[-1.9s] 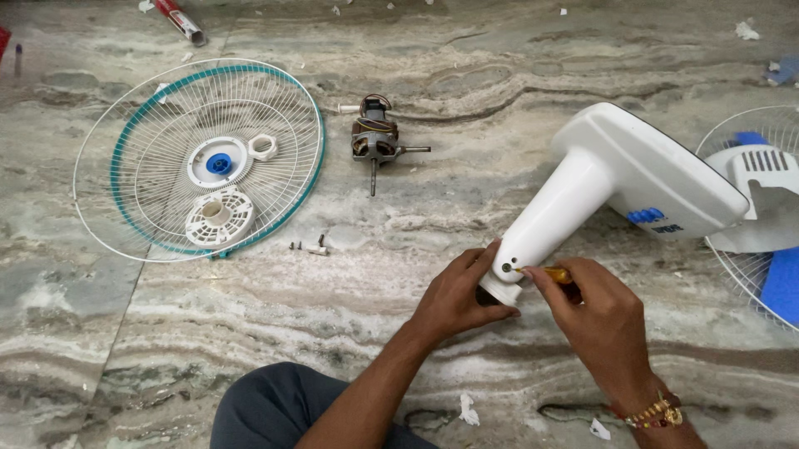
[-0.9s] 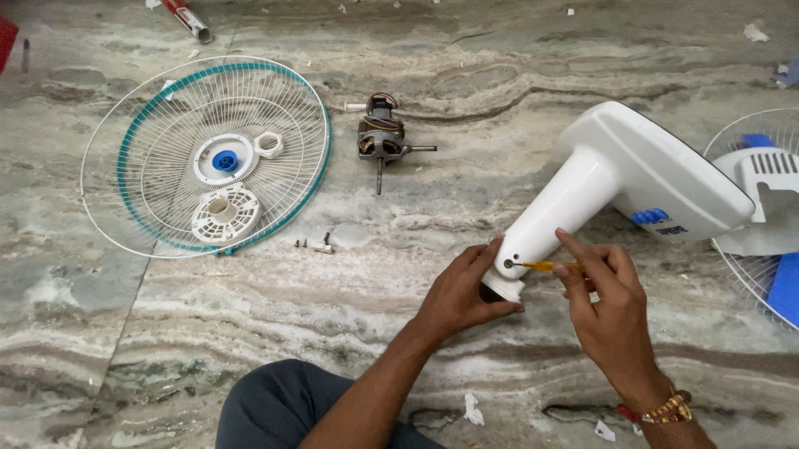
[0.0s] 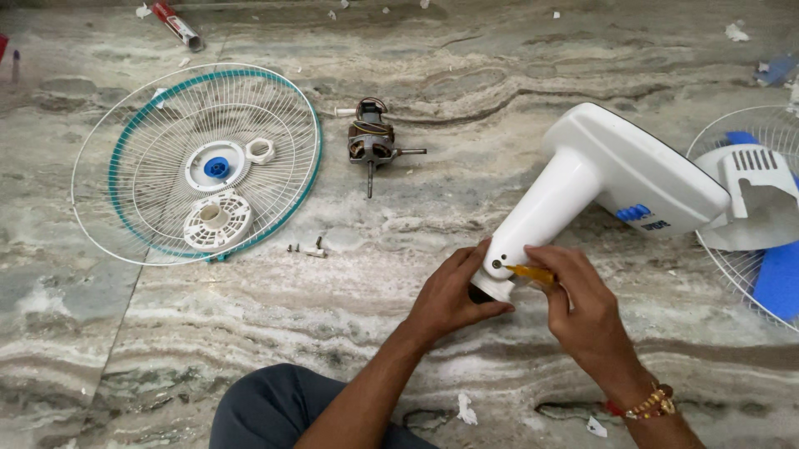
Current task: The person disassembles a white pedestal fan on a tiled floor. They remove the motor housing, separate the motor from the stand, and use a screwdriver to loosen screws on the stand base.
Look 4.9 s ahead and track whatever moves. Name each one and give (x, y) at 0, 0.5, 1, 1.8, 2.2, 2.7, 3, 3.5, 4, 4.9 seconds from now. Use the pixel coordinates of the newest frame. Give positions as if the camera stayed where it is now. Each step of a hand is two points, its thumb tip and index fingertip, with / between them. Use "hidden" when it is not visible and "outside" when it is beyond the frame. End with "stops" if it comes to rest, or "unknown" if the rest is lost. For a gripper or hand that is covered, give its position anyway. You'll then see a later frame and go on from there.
yellow screwdriver: (532, 272) (543, 262) (524, 267) (527, 265) (516, 266) (523, 259) (532, 262) (524, 263) stops
right hand: (546, 283)/(529, 251) (551, 267)/(557, 246) (546, 279)/(529, 254) (539, 272)/(537, 242) (539, 281)/(516, 259) (534, 277)/(535, 254) (538, 270)/(546, 247) (546, 271)/(536, 250) (522, 280)/(530, 262) (519, 275)/(528, 257)

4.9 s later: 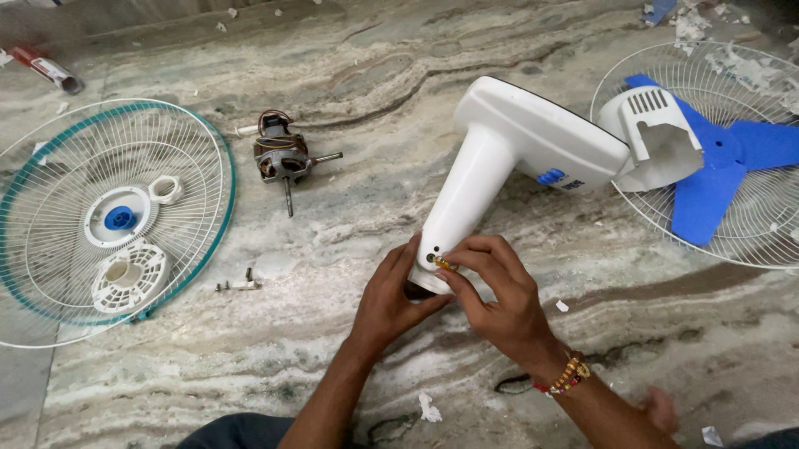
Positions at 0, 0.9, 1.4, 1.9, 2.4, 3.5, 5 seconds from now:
yellow screwdriver: (446, 263) (443, 268) (441, 262) (446, 255) (454, 257) (467, 253) (460, 269)
right hand: (447, 275)/(450, 256) (435, 288)/(437, 261) (447, 275)/(439, 255) (449, 274)/(457, 245) (454, 269)/(463, 245) (474, 256)/(481, 241) (457, 276)/(465, 266)

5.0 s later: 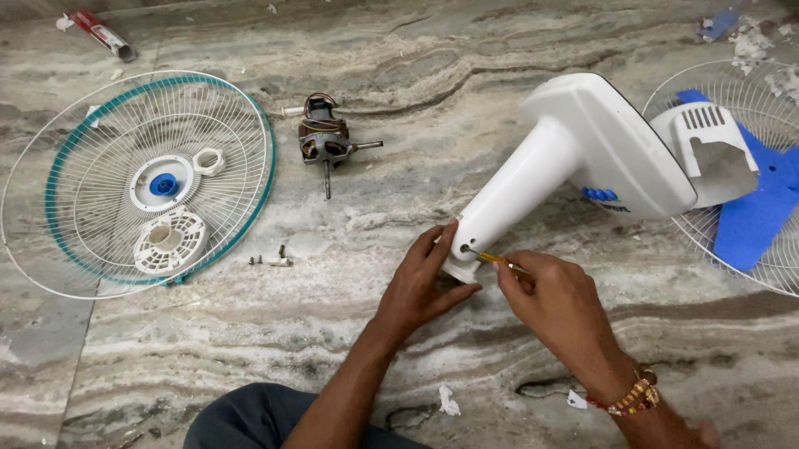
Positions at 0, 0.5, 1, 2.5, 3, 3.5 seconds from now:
white fan stand with base: (564, 160) (559, 157) (551, 151) (535, 147) stops
yellow screwdriver: (504, 263) (577, 212) (515, 225) (514, 262) (506, 263) (507, 263)
right hand: (501, 270)/(508, 261) (578, 222)/(577, 229) (526, 229)/(516, 232) (514, 265)/(516, 263) (509, 273)/(509, 265) (507, 273)/(510, 266)

